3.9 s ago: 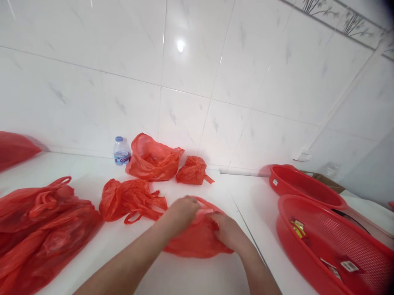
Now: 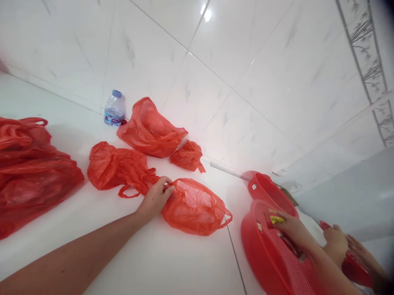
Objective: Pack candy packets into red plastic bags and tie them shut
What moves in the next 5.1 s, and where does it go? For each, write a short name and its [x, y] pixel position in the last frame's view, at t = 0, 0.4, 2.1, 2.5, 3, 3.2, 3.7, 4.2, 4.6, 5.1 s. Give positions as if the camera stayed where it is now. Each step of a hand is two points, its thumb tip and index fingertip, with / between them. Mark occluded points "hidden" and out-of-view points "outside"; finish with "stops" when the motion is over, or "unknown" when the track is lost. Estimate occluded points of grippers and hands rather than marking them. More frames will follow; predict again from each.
red plastic bag: [195, 208] [192, 206] [192, 200] [192, 200] [190, 202] [192, 203] [193, 203] [196, 206] [192, 205] [205, 187]
red plastic colander basket: [277, 254] [277, 254] [277, 254] [277, 254] [277, 254] [277, 254] [289, 256] [275, 226] stops
bunch of yellow and red candy packets: hidden [215, 188] [186, 194] [186, 194] [186, 194] [186, 194] [186, 194] [186, 194] [186, 194] hidden
red and white candy packets: hidden hidden hidden [264, 206] [194, 207] [194, 207] [194, 207] [194, 207] [194, 207] hidden
left hand: [174, 186]/[173, 187] [172, 182]/[170, 186] [174, 181]/[171, 182] [175, 180]/[171, 182] [173, 181]/[170, 183] [173, 181]/[170, 183] [175, 182]/[171, 183] [180, 197]/[172, 174] [173, 199]/[170, 173] [181, 153]/[186, 153]

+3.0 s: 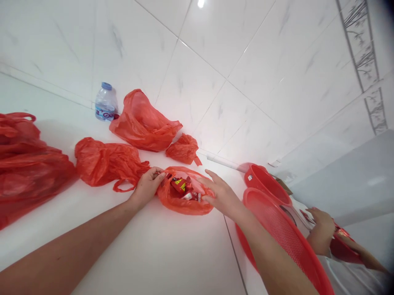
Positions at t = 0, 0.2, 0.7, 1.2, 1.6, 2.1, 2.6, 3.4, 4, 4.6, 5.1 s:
red plastic bag: [186, 192] [188, 193] [189, 193] [191, 195] [188, 195] [199, 176] [194, 200] [190, 175] [186, 180] [186, 185] [185, 188]
red plastic colander basket: [283, 239] [283, 239] [279, 236] [268, 209] stops
left hand: [169, 172]/[166, 175] [168, 172]/[166, 175] [170, 173]/[167, 175] [176, 187]/[167, 165] [169, 190]/[166, 165] [174, 143]/[179, 144] [163, 178]/[161, 143] [180, 164]/[178, 160] [178, 161]/[178, 163] [175, 165]/[176, 166] [179, 167]/[179, 169]
right hand: [207, 195]/[199, 178] [233, 195]/[233, 179] [256, 262]/[243, 240] [238, 227]/[242, 212] [213, 201]/[216, 194] [258, 171]/[258, 171] [238, 203]/[242, 185] [209, 170]/[206, 167] unknown

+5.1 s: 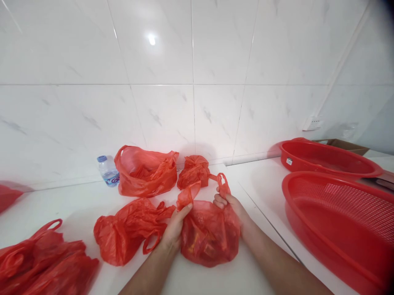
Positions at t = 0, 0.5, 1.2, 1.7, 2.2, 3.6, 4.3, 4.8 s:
red plastic bag: [209, 229] [206, 245] [208, 241] [209, 243] [208, 244] [228, 242] [219, 267] outside
left hand: [191, 205]/[193, 206] [195, 206]/[197, 212] [195, 206]/[199, 202] [191, 203]/[191, 200] [194, 205]/[193, 202] outside/[263, 294] [208, 273]/[214, 263] outside
right hand: [220, 194]/[221, 200] [198, 216]/[195, 203] [214, 196]/[203, 201] [207, 218]/[207, 215] [203, 215]/[204, 208] [220, 199]/[215, 197] [222, 194]/[221, 193] [219, 199]/[217, 197]

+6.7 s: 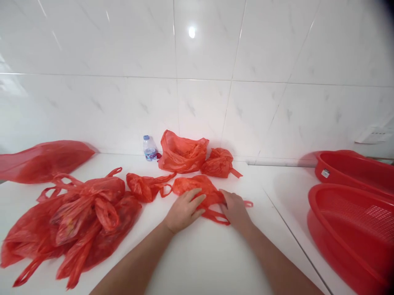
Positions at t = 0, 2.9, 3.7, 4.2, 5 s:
red plastic bag: [200, 193] [210, 208] [216, 213] [213, 208] [217, 208]
red colander basket with label: [356, 170] [356, 170] [356, 170] [356, 170] [349, 236]
left hand: [201, 209]/[204, 196] [205, 219]/[203, 197] [206, 226]/[209, 204] [205, 218]/[207, 203] [210, 218]/[210, 201]
right hand: [223, 203]/[219, 193] [220, 219]/[217, 213] [240, 191]/[236, 195] [242, 190]/[239, 192] [328, 265]/[317, 246]

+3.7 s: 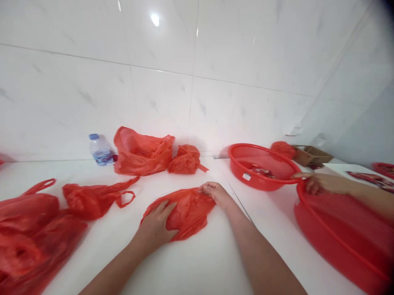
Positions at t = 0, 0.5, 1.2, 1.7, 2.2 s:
red colander basket with label: [263, 166] [263, 166] [280, 208] [283, 216] [283, 216]
left hand: [173, 227]/[177, 204] [172, 220]/[174, 204] [176, 218]/[176, 201] [158, 208]/[154, 195] [160, 206]/[151, 192]
right hand: [205, 186]/[202, 190] [206, 184]/[203, 187] [269, 235]/[262, 221] unknown

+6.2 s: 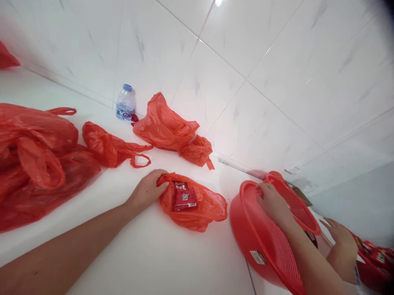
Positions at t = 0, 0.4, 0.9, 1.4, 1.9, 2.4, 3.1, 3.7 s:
red plastic bag: [192, 203] [187, 204] [191, 205] [190, 203] [214, 195] [212, 192] [200, 194] [186, 181]
handful of small red and gold candies: hidden [214, 195] [204, 208] [204, 208] hidden hidden hidden hidden
left hand: [167, 182]/[169, 176] [167, 182]/[168, 176] [166, 182]/[168, 176] [167, 178]/[165, 177] [181, 128]/[175, 133] [193, 127]/[187, 127] [188, 201]/[191, 178] [177, 168]/[176, 163]

